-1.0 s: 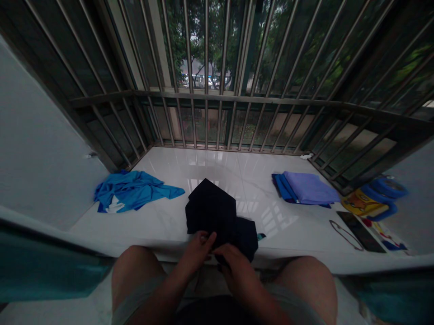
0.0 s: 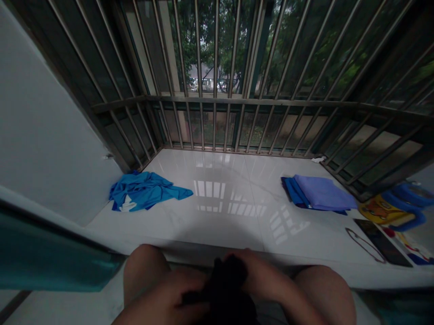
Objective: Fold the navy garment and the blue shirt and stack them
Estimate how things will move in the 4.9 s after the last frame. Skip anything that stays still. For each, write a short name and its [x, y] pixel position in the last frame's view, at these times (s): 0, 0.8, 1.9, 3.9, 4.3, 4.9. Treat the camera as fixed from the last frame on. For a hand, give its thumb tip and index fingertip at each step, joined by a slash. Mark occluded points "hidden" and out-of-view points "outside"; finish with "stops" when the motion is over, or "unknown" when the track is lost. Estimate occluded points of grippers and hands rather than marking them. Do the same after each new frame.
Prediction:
navy T-shirt with patterned shoulders: [225, 289] [267, 282] [243, 236] [208, 273] [226, 254] [228, 222]
right hand: [235, 282]/[224, 269] [296, 294]/[295, 293] [279, 282]/[280, 279] [280, 288]/[271, 273] [293, 225]/[295, 223] [247, 213]/[248, 202]

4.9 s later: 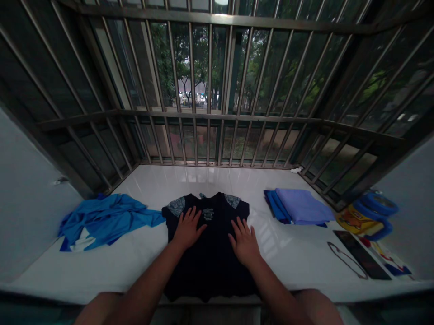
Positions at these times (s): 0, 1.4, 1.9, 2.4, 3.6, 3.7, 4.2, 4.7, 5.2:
left hand: [204, 224]/[202, 212] [177, 238]/[183, 231] [177, 235]/[181, 234] [181, 236]/[182, 235] [195, 192]/[195, 192] [191, 198]/[193, 195] [184, 248]/[190, 233] [202, 214]/[203, 204] [155, 296]/[171, 277]
right hand: [230, 236]/[231, 222] [223, 236]/[223, 226] [244, 214]/[246, 211] [238, 236]/[235, 229] [235, 194]/[234, 193] [239, 198]/[237, 198] [241, 254]/[237, 238] [230, 217]/[229, 205] [282, 298]/[259, 274]

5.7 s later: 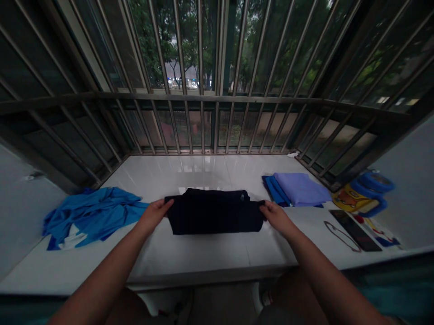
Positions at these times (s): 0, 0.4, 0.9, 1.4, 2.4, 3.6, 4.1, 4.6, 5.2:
navy T-shirt with patterned shoulders: [216, 213] [217, 208] [220, 194] [220, 221] [224, 251] [302, 191] stops
light blue T-shirt with white print: [94, 215] [94, 215] [94, 215] [94, 215] [94, 215] [94, 215] [115, 216] [170, 236] [217, 237]
left hand: [176, 200]/[175, 209] [196, 194]/[192, 187] [188, 205]/[193, 200] [199, 264]/[205, 250] [186, 239]/[192, 231] [177, 232]/[180, 225] [158, 225]/[163, 219] [188, 263]/[196, 251] [171, 254]/[170, 259]
right hand: [257, 206]/[257, 212] [239, 194]/[243, 185] [253, 199]/[246, 194] [252, 208]/[259, 209] [243, 244]/[236, 238] [297, 209]/[301, 213] unknown

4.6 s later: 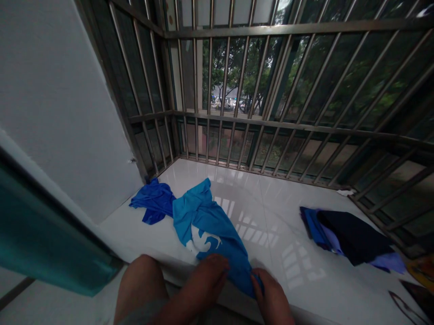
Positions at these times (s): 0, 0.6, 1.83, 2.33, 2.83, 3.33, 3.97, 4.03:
light blue T-shirt with white print: [210, 233] [250, 250] [266, 260] [254, 212] [221, 261] [198, 259] hidden hidden
left hand: [217, 265]/[225, 257] [202, 251]/[199, 255] [196, 264]/[198, 256] [210, 169]/[210, 166] [156, 226]/[161, 219] [177, 242]/[181, 227] [179, 213]/[181, 208] [170, 208]/[170, 205]
right hand: [251, 274]/[249, 274] [287, 273]/[288, 263] [229, 243]/[219, 230] [291, 173]/[293, 176] outside/[244, 315] [223, 217]/[223, 210] unknown

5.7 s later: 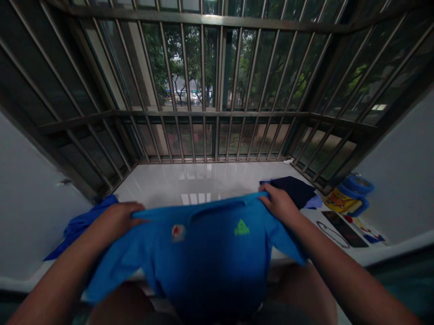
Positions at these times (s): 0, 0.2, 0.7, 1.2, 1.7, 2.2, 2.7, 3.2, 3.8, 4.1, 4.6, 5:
light blue T-shirt with white print: [210, 257] [216, 237] [212, 229] [215, 231] [216, 230] [214, 229] [220, 233] [220, 230] [220, 230] [217, 231] [213, 228] [214, 238]
left hand: [153, 209]/[152, 205] [170, 185]/[173, 179] [169, 205]/[161, 205] [181, 220]/[188, 209] [172, 219]/[178, 214] [172, 220]/[181, 215] [198, 199]/[201, 196] [202, 192]/[201, 187] [223, 190]/[224, 184] [198, 182]/[195, 183] [193, 185]/[192, 184] [181, 242]/[185, 231]
right hand: [259, 196]/[258, 194] [239, 175]/[240, 167] [232, 210]/[234, 201] [232, 210]/[233, 201] [213, 220]/[211, 211] [216, 229]/[211, 225] [251, 195]/[259, 194] [243, 198]/[241, 195] [255, 212]/[249, 209] [241, 194]/[240, 193] [227, 183]/[226, 183] [249, 244]/[239, 234]

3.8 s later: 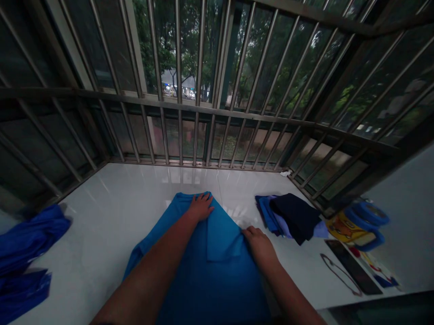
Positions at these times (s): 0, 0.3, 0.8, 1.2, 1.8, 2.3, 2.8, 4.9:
light blue T-shirt with white print: [203, 262] [199, 264] [194, 264] [194, 278] [194, 277] [194, 278] [192, 277] [197, 278]
left hand: [211, 206]/[213, 197] [182, 193]/[178, 193] [173, 199]/[173, 198] [144, 287]/[153, 267] [164, 231]/[158, 221] [160, 224]/[160, 216] [158, 222]/[160, 214] [84, 319]/[100, 300]
right hand: [249, 238]/[241, 233] [234, 213]/[232, 212] [217, 199]/[216, 199] [240, 287]/[227, 272] [228, 225]/[233, 217] [230, 230]/[232, 223] [231, 234]/[232, 226] unknown

